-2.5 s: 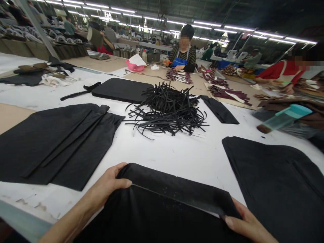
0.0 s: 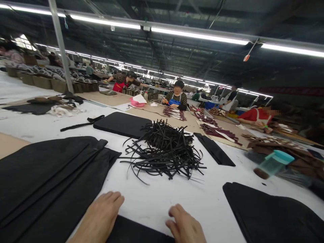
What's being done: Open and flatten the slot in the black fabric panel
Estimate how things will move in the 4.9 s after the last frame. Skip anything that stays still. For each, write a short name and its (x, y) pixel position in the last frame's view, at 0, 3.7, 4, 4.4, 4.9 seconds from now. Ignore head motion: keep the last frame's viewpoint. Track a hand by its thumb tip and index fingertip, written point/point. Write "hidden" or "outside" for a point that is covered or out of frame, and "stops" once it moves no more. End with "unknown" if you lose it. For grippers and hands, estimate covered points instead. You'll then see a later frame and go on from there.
left hand: (113, 204)/(122, 204) outside outside outside outside

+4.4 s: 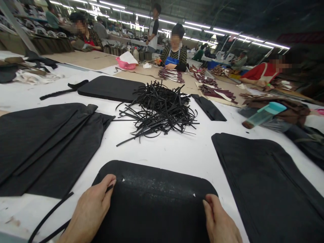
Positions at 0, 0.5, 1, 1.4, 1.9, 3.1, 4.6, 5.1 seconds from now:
thin black strip: (38, 238) (89, 187) (89, 187) (89, 187) (89, 187) (101, 205) (161, 185) (158, 183)
left hand: (112, 187)/(118, 184) (143, 213)/(160, 201) (114, 209)/(141, 198) (104, 206)/(131, 193) (102, 203)/(121, 192) (144, 209)/(157, 199) (122, 173)/(120, 179) (122, 173)/(122, 176)
right hand: (203, 201)/(202, 200) (168, 205)/(160, 192) (184, 211)/(174, 197) (194, 214)/(179, 199) (212, 214)/(199, 201) (148, 214)/(152, 224) (196, 190)/(200, 203) (197, 190)/(200, 202)

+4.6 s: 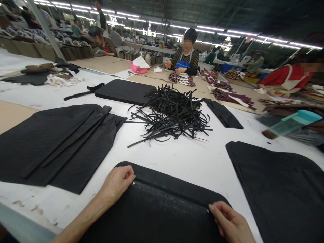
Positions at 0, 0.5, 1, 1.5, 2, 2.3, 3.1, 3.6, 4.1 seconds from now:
right hand: (209, 203)/(213, 219) (211, 203)/(214, 218) (213, 205)/(215, 216) (213, 206)/(216, 217) (213, 205)/(216, 214) (222, 211)/(213, 202) (189, 209)/(181, 194) (210, 220)/(197, 203) (215, 217)/(201, 203)

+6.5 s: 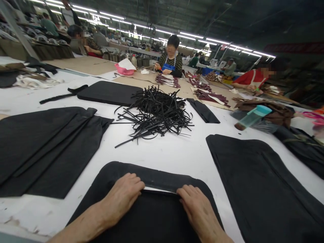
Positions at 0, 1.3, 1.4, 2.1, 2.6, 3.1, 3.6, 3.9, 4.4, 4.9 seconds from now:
black fabric panel with slot: (152, 216) (146, 216) (146, 216) (148, 219) (153, 220) (151, 214) (151, 210) (152, 213) (145, 212) (139, 210)
left hand: (138, 190)/(141, 196) (137, 189)/(143, 194) (137, 193)/(142, 194) (134, 200)/(146, 193) (137, 210)/(149, 195) (130, 196)/(142, 188) (128, 195)/(140, 188) (127, 195)/(140, 187) (135, 198)/(142, 186) (119, 194)/(130, 185)
right hand: (185, 198)/(179, 201) (156, 194)/(153, 196) (157, 196)/(153, 196) (164, 205)/(158, 197) (185, 211)/(176, 201) (191, 203)/(182, 193) (203, 206)/(191, 197) (193, 208)/(180, 193) (161, 199)/(151, 188) (154, 198)/(144, 188)

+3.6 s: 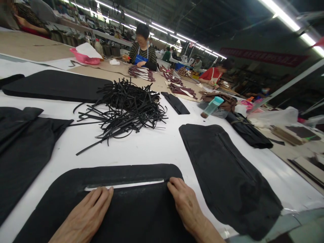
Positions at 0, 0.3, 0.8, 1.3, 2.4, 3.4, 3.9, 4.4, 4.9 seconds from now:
black fabric panel with slot: (126, 213) (126, 215) (118, 217) (111, 217) (116, 217) (120, 219) (120, 219) (120, 219) (115, 217)
left hand: (95, 207)/(112, 193) (94, 207)/(112, 193) (105, 207)/(114, 190) (83, 210)/(98, 195) (93, 207)/(112, 192) (75, 214)/(103, 198) (75, 227)/(99, 206) (75, 207)/(91, 200) (79, 196)/(93, 194)
right hand: (176, 190)/(166, 186) (167, 195)/(155, 185) (135, 198)/(124, 190) (128, 199)/(116, 192) (123, 203)/(115, 192) (129, 229)/(120, 222) unknown

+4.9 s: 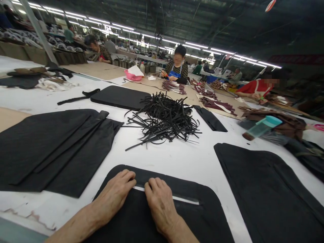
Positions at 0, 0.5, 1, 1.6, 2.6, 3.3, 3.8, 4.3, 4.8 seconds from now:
left hand: (130, 184)/(137, 187) (134, 183)/(137, 188) (134, 179)/(139, 181) (136, 178)/(136, 184) (136, 176)/(136, 182) (135, 174)/(135, 182) (133, 176)/(134, 179) (137, 192)/(144, 187) (144, 195)/(161, 186)
right hand: (149, 192)/(146, 191) (151, 186)/(148, 190) (155, 188)/(152, 190) (173, 189)/(170, 195) (169, 192)/(167, 196) (174, 188)/(170, 191) (174, 185)/(171, 189) stops

